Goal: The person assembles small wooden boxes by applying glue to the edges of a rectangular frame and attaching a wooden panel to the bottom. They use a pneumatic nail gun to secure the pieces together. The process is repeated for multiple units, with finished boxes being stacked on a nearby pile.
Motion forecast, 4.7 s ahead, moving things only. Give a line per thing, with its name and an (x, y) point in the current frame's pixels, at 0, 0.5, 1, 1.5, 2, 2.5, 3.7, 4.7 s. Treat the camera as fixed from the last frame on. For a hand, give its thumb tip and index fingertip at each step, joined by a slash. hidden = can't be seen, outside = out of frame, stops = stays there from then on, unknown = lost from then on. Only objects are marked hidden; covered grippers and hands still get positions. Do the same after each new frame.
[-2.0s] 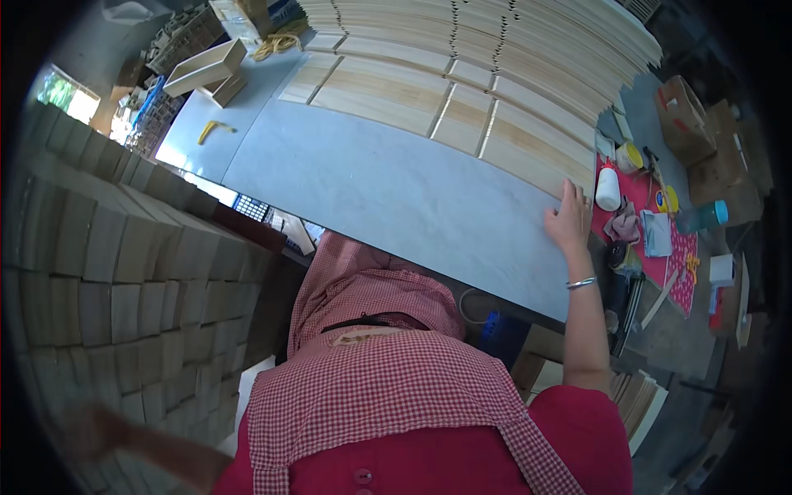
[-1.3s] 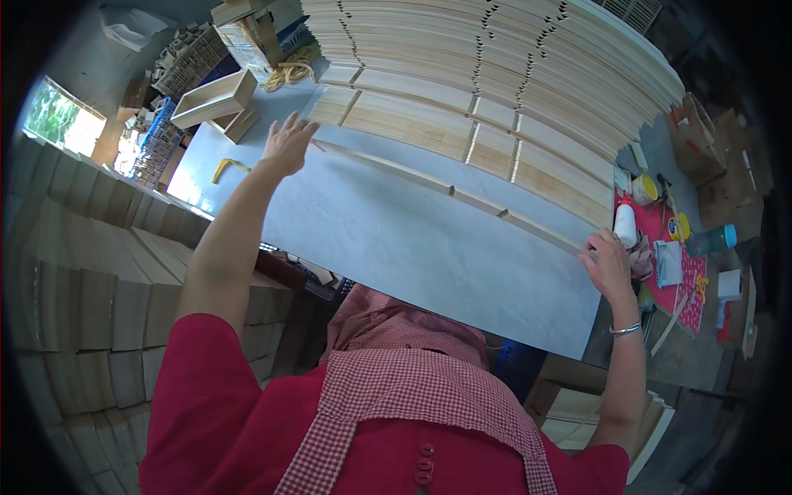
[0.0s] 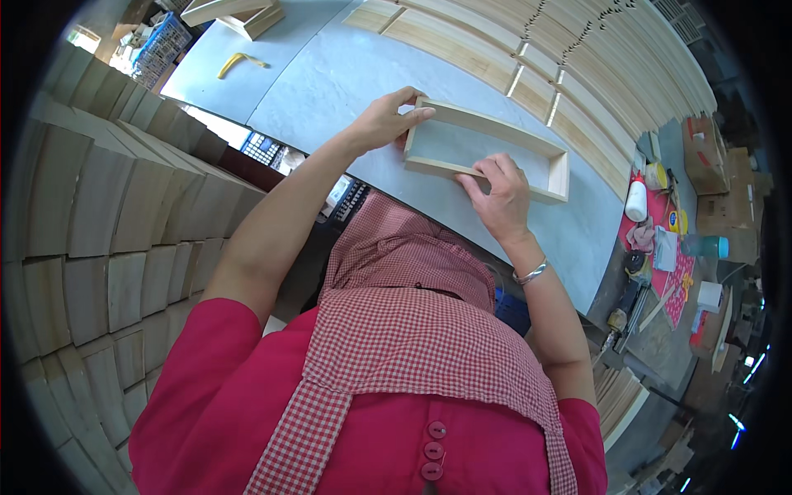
grooved wooden strip / rectangular box frame: (485, 151) (486, 154) (490, 149) (488, 155) (516, 176) (578, 166) (557, 148) (557, 144)
yellow pneumatic nail gun: (631, 286) (631, 286) (631, 286) (631, 286) (631, 278) (623, 308) (561, 274) (547, 267)
left hand: (431, 112)/(427, 103) (416, 171)/(434, 105) (408, 164)/(436, 110) (406, 168)/(424, 117) (438, 185)/(460, 128) (509, 190)/(505, 127) (506, 165)/(492, 125) (507, 161)/(490, 129)
right hand: (460, 181)/(477, 174) (460, 178)/(478, 172) (406, 155)/(432, 161) (572, 213)/(601, 208) (617, 292)/(640, 293) (589, 309)/(591, 312) (509, 287)/(532, 273) (502, 286)/(519, 270)

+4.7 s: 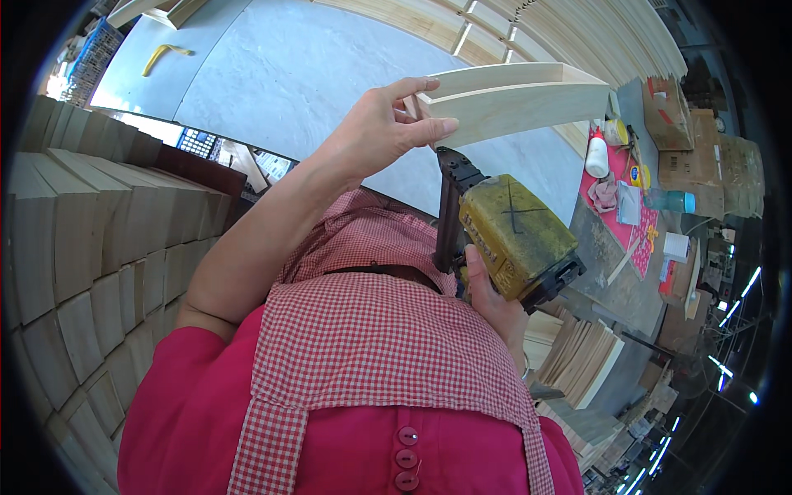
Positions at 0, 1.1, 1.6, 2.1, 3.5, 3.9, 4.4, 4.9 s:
grooved wooden strip / rectangular box frame: (514, 104) (502, 68) (510, 66) (518, 70) (425, 117) (425, 117) (415, 117) (416, 116)
yellow pneumatic nail gun: (510, 235) (726, 130) hidden (716, 69) (597, 243) stops
white glue bottle with red nozzle: (598, 155) (598, 155) (598, 155) (598, 155) (598, 154) (612, 159) (610, 179) (595, 178)
left hand: (458, 126)/(437, 91) (536, 61)/outside (537, 68)/outside (541, 75)/(556, 5) (382, 151)/(392, 145) (417, 176)/(414, 155) (479, 187)/(461, 174) (480, 185)/(464, 179)
right hand: (462, 259)/(478, 240) (695, 166)/(715, 123) (692, 114)/(696, 62) (691, 121)/(693, 65) (591, 152)/(613, 159) (604, 151)/(620, 171) (606, 171)/(616, 186) (589, 175)/(602, 185)

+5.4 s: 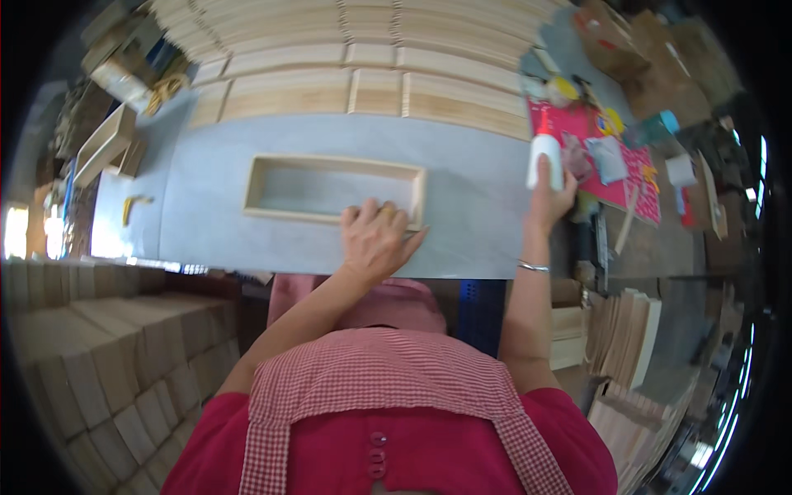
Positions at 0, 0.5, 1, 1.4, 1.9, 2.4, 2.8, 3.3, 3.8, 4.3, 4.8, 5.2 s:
grooved wooden strip / rectangular box frame: (335, 191) (330, 190) (327, 182) (330, 175) (331, 197) (334, 188) (346, 190) stops
white glue bottle with red nozzle: (544, 158) (487, 146) (327, 210) (318, 205) (307, 168) (346, 159) (417, 157) (485, 167) (498, 191) (447, 218) (314, 228) (381, 228)
left hand: (421, 230)/(397, 228) (377, 230)/(366, 207) (376, 249)/(377, 226) (381, 252)/(377, 229) (387, 251)/(378, 223) (384, 250)/(375, 211) (382, 251)/(373, 211) (378, 250)/(369, 211) unknown
right hand: (541, 154)/(554, 164) (503, 150)/(511, 137) (329, 215)/(347, 168) (319, 210)/(338, 168) (306, 170)/(333, 135) (349, 157)/(380, 129) (422, 155)/(454, 134) (488, 163)/(517, 150) (502, 187)/(530, 171) (461, 214)/(485, 193) (324, 224)/(353, 188) (394, 222)/(425, 192)

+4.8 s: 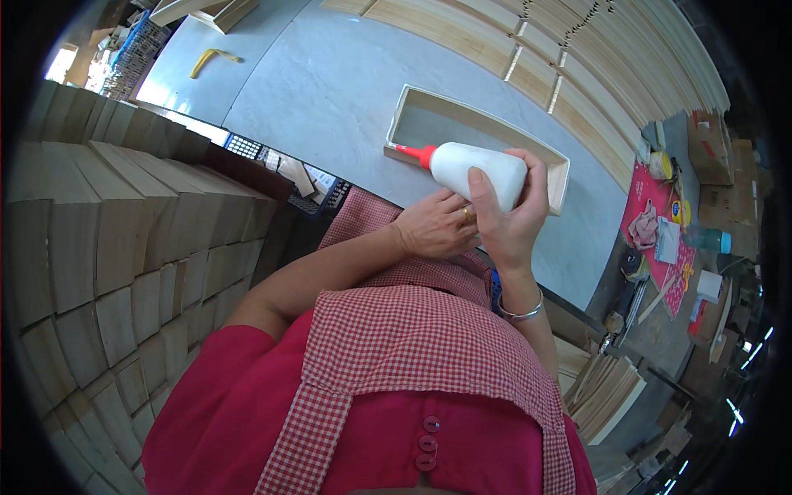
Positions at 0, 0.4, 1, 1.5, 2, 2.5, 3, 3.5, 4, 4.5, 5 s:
white glue bottle with red nozzle: (475, 173) (538, 210) (599, 256) (615, 254) (644, 191) stops
flat wooden panel: hidden hidden hidden hidden hidden (571, 388) (548, 380) (573, 440) (597, 211) (563, 165) (486, 141)
left hand: (474, 243)/(480, 221) (475, 244)/(489, 215) (470, 242)/(493, 213) (463, 242)/(483, 216) (462, 225)/(485, 210) (474, 208)/(506, 195) (481, 219)/(513, 208) (480, 228)/(514, 215) (566, 211)/(570, 178) (539, 170)/(551, 149) (380, 157)/(369, 135)
right hand: (473, 173)/(511, 155) (535, 207)/(565, 196) (597, 253)/(615, 251) (615, 252)/(627, 255) (639, 186)/(643, 201) (658, 266)/(660, 268) (535, 361)/(523, 388) (558, 420)/(554, 418) (585, 316)/(556, 256) (591, 289)/(524, 229) (554, 214)/(574, 146)

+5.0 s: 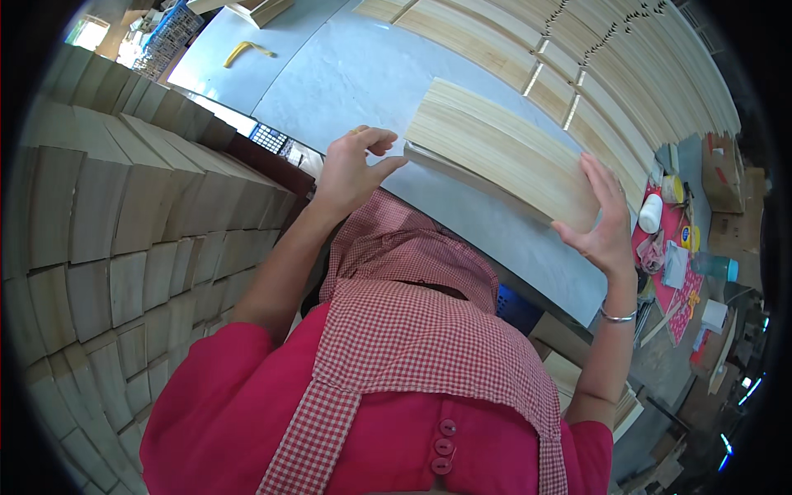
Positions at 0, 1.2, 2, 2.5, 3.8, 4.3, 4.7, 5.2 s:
grooved wooden strip / rectangular box frame: (470, 177) (473, 187) (480, 189) (479, 186) (442, 172) (435, 170) (433, 171) (497, 194)
yellow pneumatic nail gun: (646, 301) (646, 301) (646, 301) (646, 301) (654, 300) (617, 266) (613, 268) (630, 259)
flat wooden panel: (501, 151) (491, 157) (502, 163) (502, 160) (499, 166) (493, 165) (493, 165) (507, 163)
left hand: (400, 159)/(391, 138) (398, 153)/(395, 142) (393, 149)/(388, 139) (385, 146)/(381, 139) (535, 211)/(540, 180) (545, 214)/(554, 177) (545, 213)/(547, 182) (449, 165)/(456, 123)
right hand: (563, 226)/(585, 160) (545, 216)/(558, 158) (558, 231)/(564, 231) (555, 228)/(559, 236) (633, 306)/(640, 312) (599, 280)/(617, 272) (592, 278)/(597, 288) (602, 267)/(607, 276)

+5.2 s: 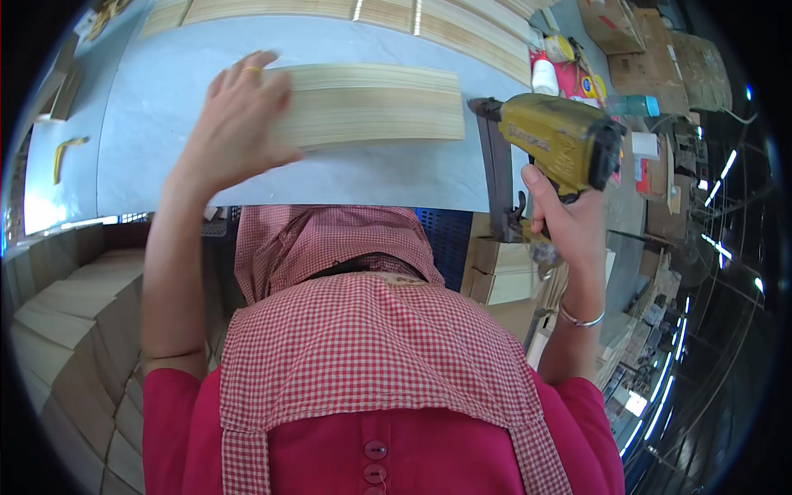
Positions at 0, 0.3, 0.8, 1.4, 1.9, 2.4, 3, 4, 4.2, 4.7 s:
grooved wooden strip / rectangular box frame: (365, 144) (348, 147) hidden hidden (278, 149) (279, 152) (252, 132) (270, 135) stops
yellow pneumatic nail gun: (548, 148) (498, 154) (481, 154) (474, 156) (354, 178) (347, 179) (482, 144) (454, 156) (455, 143) (462, 139)
flat wooden panel: (361, 105) (350, 108) (354, 112) (350, 112) (346, 107) (346, 103) (272, 95) (294, 98) stops
left hand: (298, 142)/(283, 95) (277, 153)/(267, 117) (294, 159)/(277, 122) (290, 159)/(272, 123) (278, 175)/(261, 132) (281, 180)/(257, 128) (316, 201)/(299, 165) (177, 74)/(172, 79) (176, 74)/(171, 80) (181, 76)/(167, 75)
right hand: (520, 172)/(529, 173) (469, 186)/(479, 178) (469, 181)/(489, 199) (459, 188)/(476, 193) (363, 224)/(377, 195) (360, 227)/(370, 198) (467, 178)/(496, 150) (454, 193)/(458, 161) (455, 181)/(460, 145) (456, 172)/(472, 168)

